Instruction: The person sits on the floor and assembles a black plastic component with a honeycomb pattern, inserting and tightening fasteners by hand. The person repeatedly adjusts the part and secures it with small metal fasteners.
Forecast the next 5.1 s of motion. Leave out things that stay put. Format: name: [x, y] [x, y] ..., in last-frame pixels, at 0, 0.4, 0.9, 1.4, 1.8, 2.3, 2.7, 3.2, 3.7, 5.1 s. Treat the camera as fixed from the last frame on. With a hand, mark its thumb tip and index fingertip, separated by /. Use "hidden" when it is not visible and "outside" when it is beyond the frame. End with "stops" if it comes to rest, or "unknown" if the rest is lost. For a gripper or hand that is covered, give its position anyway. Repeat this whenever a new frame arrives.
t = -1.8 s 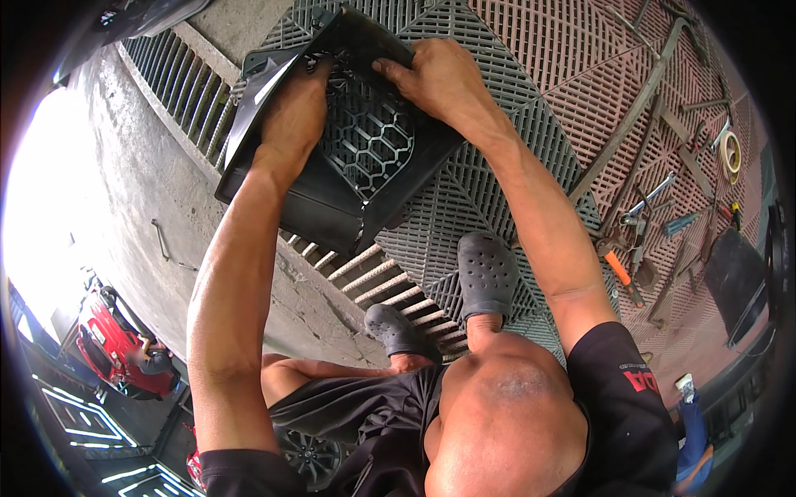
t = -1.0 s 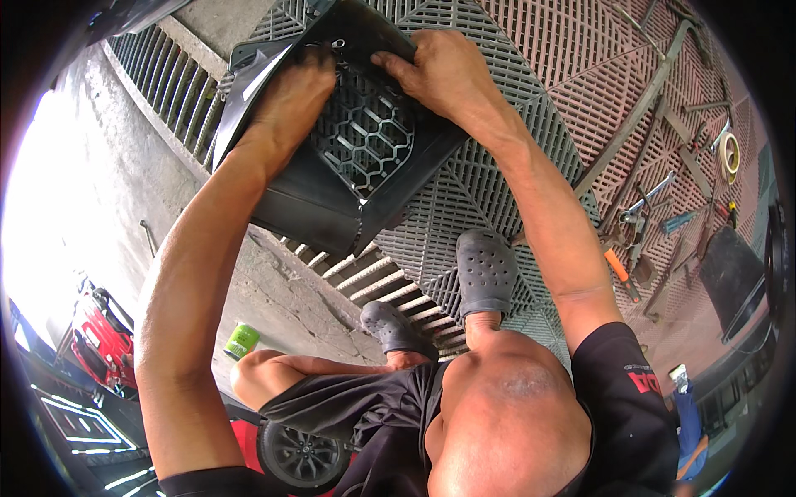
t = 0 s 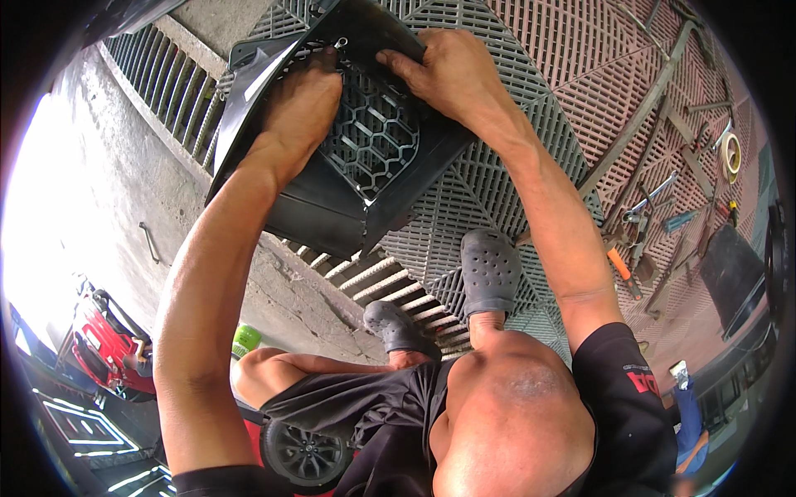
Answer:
small silver wrench: [322, 51] [343, 64] [309, 67] [330, 98] [342, 110] [328, 55] [327, 53] [320, 51] [315, 50] [322, 60]
left hand: [318, 83]/[327, 61] [362, 89]/[356, 68] [320, 72]/[310, 55] [304, 103]/[319, 95] [322, 82]/[341, 81] [323, 57]/[324, 51] [325, 51]/[319, 47] [311, 53]/[292, 53] [296, 54]/[302, 47] [314, 76]/[310, 77]

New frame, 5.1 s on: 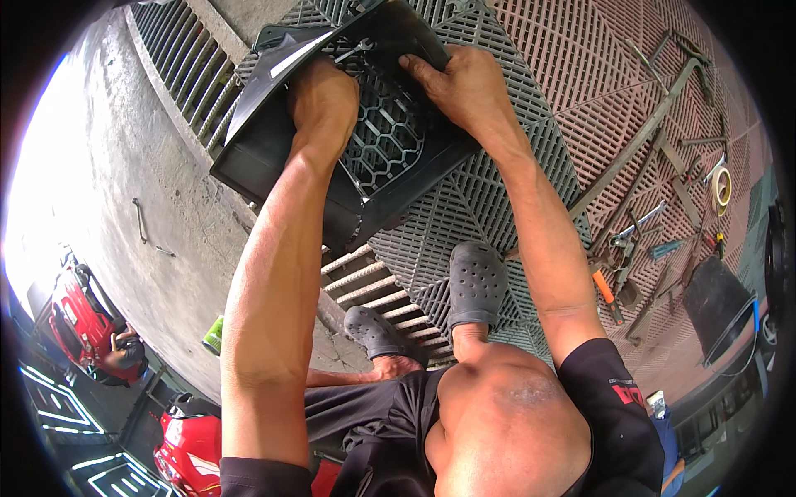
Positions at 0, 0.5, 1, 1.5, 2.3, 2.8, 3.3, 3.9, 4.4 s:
small silver wrench: [343, 56] [368, 62] [350, 67] [345, 49] [356, 59] [368, 68] [341, 51] stops
left hand: [334, 69]/[328, 70] [380, 85]/[374, 93] [352, 78]/[347, 81] [335, 64]/[329, 63] [359, 79]/[347, 70] [368, 84]/[380, 81] [344, 57]/[334, 58] [338, 57]/[333, 58] [338, 62]/[331, 46]

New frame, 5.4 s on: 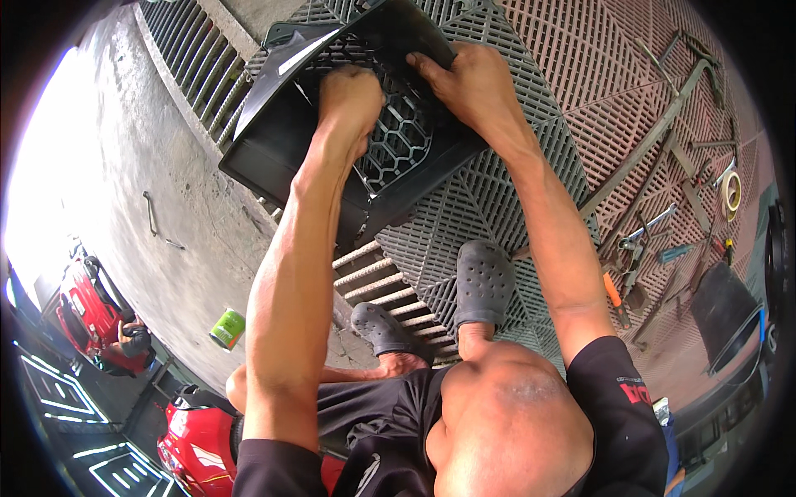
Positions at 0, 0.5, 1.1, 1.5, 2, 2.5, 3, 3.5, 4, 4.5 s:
small silver wrench: [371, 66] [354, 50] [354, 54] [362, 56] [374, 57] [362, 54] [349, 52] [353, 45] [356, 41] [360, 42]
left hand: [368, 72]/[375, 77] [339, 64]/[338, 55] [345, 68]/[339, 65] [358, 77]/[351, 74] [371, 72]/[370, 82] [388, 52]/[399, 52] [339, 65]/[338, 57] [340, 58]/[341, 48] [342, 57]/[338, 47] [352, 60]/[345, 49]

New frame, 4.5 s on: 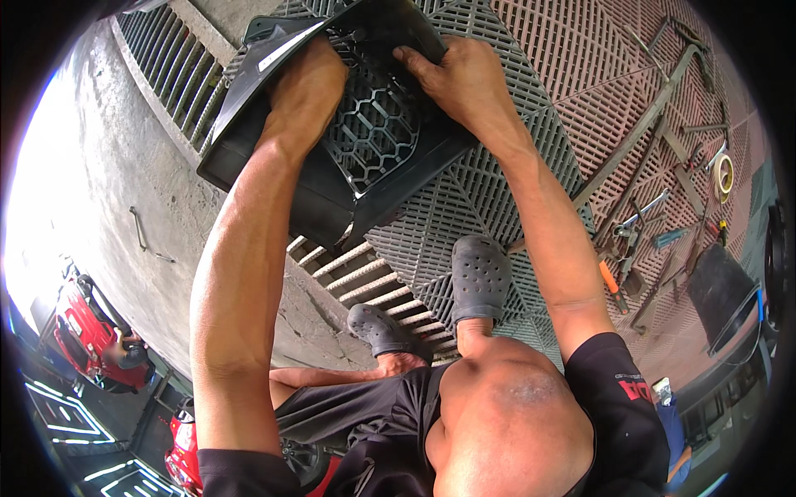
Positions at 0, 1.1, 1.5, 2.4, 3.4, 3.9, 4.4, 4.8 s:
small silver wrench: [337, 40] [338, 42] [341, 46] [332, 41] [333, 40] [344, 49] [357, 54] [355, 66]
left hand: [330, 60]/[322, 48] [325, 50]/[327, 44] [334, 62]/[329, 49] [330, 60]/[324, 55] [314, 53]/[316, 43] [341, 74]/[334, 67] [372, 67]/[374, 72] [358, 74]/[362, 76]

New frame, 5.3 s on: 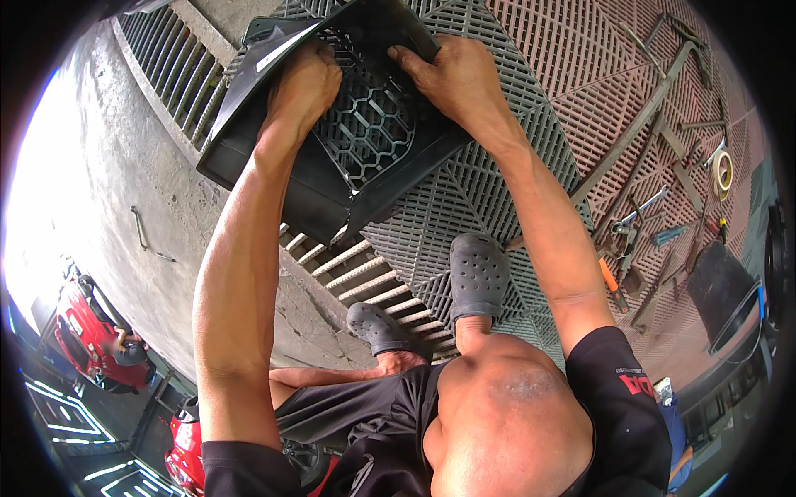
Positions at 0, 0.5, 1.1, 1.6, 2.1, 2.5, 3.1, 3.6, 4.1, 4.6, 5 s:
small silver wrench: [331, 42] [337, 43] [353, 55] [357, 60] [337, 37] [337, 37] [335, 35] [338, 37] [341, 39] [339, 35] [355, 46]
left hand: [326, 48]/[326, 48] [330, 49]/[322, 46] [351, 76]/[346, 72] [349, 62]/[361, 68] [328, 54]/[327, 49] [324, 49]/[325, 46] [318, 49]/[323, 34] [321, 59]/[343, 30] [331, 55]/[337, 35] [337, 55]/[342, 50] [358, 59]/[363, 60]

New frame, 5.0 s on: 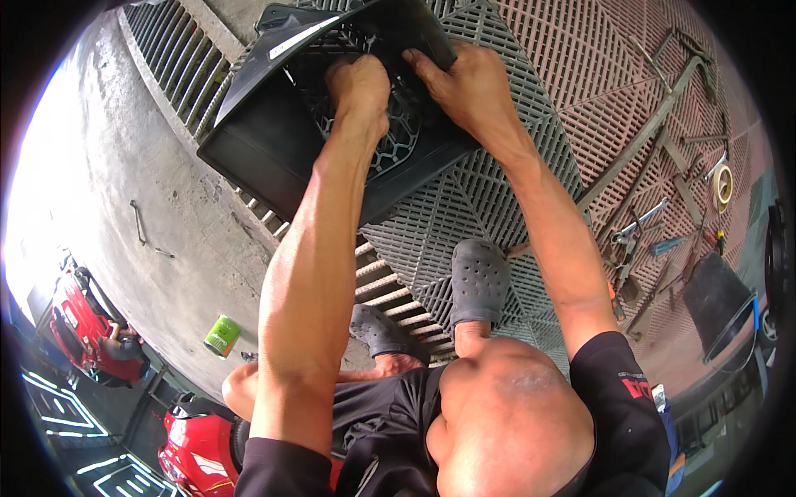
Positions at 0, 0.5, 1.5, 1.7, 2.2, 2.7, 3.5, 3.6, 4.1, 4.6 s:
small silver wrench: [368, 48] [353, 40] [356, 44] [360, 50] [378, 42] [356, 54] [353, 43] [350, 45] [371, 47] [344, 41]
left hand: [371, 62]/[375, 64] [348, 45]/[345, 37] [352, 57]/[346, 55] [364, 60]/[358, 57] [387, 45]/[393, 47] [347, 64]/[345, 65] [351, 66]/[345, 72] [353, 64]/[347, 72] [377, 51]/[385, 47] [345, 54]/[343, 57]

